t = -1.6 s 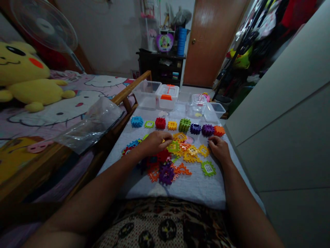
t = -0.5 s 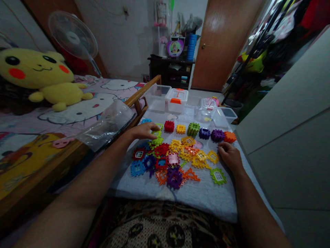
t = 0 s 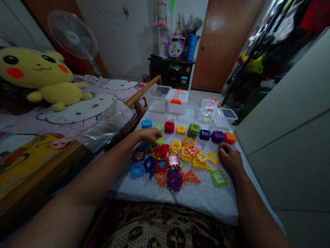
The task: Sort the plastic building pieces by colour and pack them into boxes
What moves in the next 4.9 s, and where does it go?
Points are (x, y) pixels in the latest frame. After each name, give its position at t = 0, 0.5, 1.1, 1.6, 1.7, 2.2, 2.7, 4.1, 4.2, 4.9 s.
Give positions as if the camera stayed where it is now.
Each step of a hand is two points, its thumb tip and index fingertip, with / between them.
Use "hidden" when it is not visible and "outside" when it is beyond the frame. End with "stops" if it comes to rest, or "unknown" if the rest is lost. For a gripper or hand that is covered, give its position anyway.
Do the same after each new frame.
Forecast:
lime green square piece: (159, 140) (158, 139) (159, 134) (160, 125) stops
lime green square piece: (159, 141) (159, 141) (159, 136) (160, 127) (160, 127) (161, 127) (159, 127) hidden hidden hidden
left hand: (156, 145)/(158, 142) (155, 145)/(161, 139) (155, 139)/(160, 133) (158, 131)/(161, 124) (157, 132)/(161, 125) (157, 132)/(161, 127) (158, 132)/(162, 122) (152, 140)/(152, 135) stops
right hand: (220, 149)/(218, 148) (220, 149)/(218, 148) (220, 149)/(218, 148) (220, 149)/(219, 148) (220, 149)/(219, 148) (220, 149)/(219, 148) (219, 149)/(217, 148) (189, 150)/(190, 152) (192, 146)/(192, 148) (191, 144)/(190, 144)

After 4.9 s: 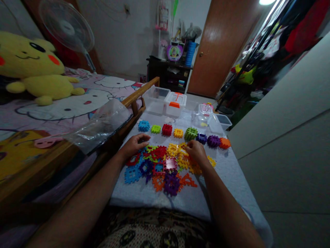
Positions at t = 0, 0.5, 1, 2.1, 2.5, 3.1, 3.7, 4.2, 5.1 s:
yellow square window piece: (184, 147) (184, 148) (184, 146) (183, 152) (184, 153) (182, 152) (182, 135) (178, 131) (179, 132)
right hand: (187, 147)/(187, 147) (188, 147)/(186, 148) (189, 144)/(188, 145) (179, 156)/(183, 151) (183, 156)/(186, 150) (179, 157)/(182, 148) (180, 141)/(181, 132) (177, 136)/(178, 129) (169, 154)/(173, 146)

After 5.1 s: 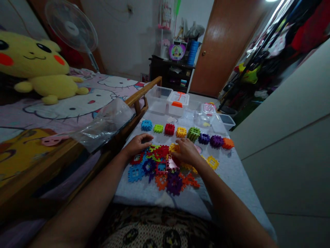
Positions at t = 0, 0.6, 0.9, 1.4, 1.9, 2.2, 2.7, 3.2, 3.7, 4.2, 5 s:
yellow square frame piece: hidden (187, 151) (194, 148) (196, 150) (187, 152) (186, 153) (185, 153) (201, 145) (195, 149) (196, 149) (192, 137)
right hand: (172, 153)/(176, 146) (183, 155)/(183, 148) (189, 151)/(191, 145) (192, 150)/(194, 146) (184, 157)/(186, 149) (185, 157)/(186, 152) (182, 158)/(185, 151) (200, 149)/(201, 142) (194, 150)/(196, 144) (194, 151)/(197, 144) (189, 140)/(190, 131)

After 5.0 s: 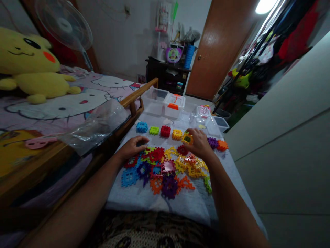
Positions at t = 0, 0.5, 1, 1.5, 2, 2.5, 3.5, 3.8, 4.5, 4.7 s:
yellow square frame piece: (188, 139) (177, 131) stops
red square piece: (158, 154) (158, 154) (158, 154) (158, 154) (158, 154) (158, 154) (158, 153) (158, 153) (163, 148) (165, 149)
left hand: (149, 147)/(149, 142) (148, 147)/(149, 142) (149, 147)/(149, 142) (150, 147)/(149, 142) (150, 146)/(149, 142) (150, 146)/(148, 142) (156, 161)/(161, 151) (157, 158)/(160, 152) (163, 156)/(168, 144) (166, 156)/(171, 146)
right hand: (185, 143)/(186, 133) (176, 135)/(175, 127) (177, 136)/(176, 125) (204, 156)/(201, 151) (195, 159)/(193, 156) (183, 166)/(181, 162) (193, 156)/(192, 158) stops

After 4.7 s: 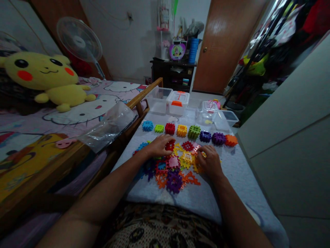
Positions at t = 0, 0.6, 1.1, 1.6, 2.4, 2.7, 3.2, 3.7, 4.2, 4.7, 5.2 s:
red square piece: (170, 145) (166, 143) (167, 148) (168, 149) (169, 127) stops
yellow square window piece: hidden hidden hidden hidden hidden hidden hidden hidden (187, 157) (187, 156) (197, 150)
left hand: (170, 152)/(175, 142) (169, 147)/(168, 136) (166, 154)/(168, 145) (167, 154)/(172, 141) (167, 134)/(173, 123) (167, 129)/(175, 120) (168, 133)/(176, 121) (169, 134)/(176, 120) (148, 154)/(150, 143) (154, 150)/(154, 142) (147, 143)/(148, 141)
right hand: (199, 152)/(197, 154) (198, 152)/(196, 154) (197, 152)/(196, 154) (198, 152)/(196, 154) (197, 152)/(196, 155) (198, 152)/(196, 155) (199, 152)/(197, 156) (198, 153)/(197, 155) (198, 155)/(195, 155) (191, 156)/(188, 157) (201, 149)/(199, 148)

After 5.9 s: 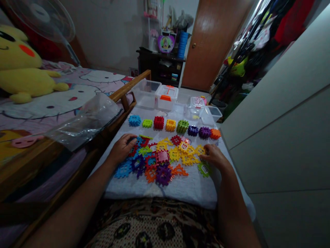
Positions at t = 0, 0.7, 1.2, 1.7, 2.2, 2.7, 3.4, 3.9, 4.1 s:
yellow square frame piece: (201, 150) (201, 149) (191, 146) (185, 147) (183, 146) (171, 123) stops
yellow square window piece: (185, 146) (185, 146) (185, 146) (184, 148) (183, 148) (171, 125) stops
right hand: (201, 155)/(204, 151) (203, 152)/(202, 146) (190, 149)/(191, 141) (183, 150)/(184, 143) (181, 150)/(184, 144) (171, 126)/(172, 118) (169, 128)/(171, 121) (185, 124)/(186, 113) (196, 141)/(195, 137)

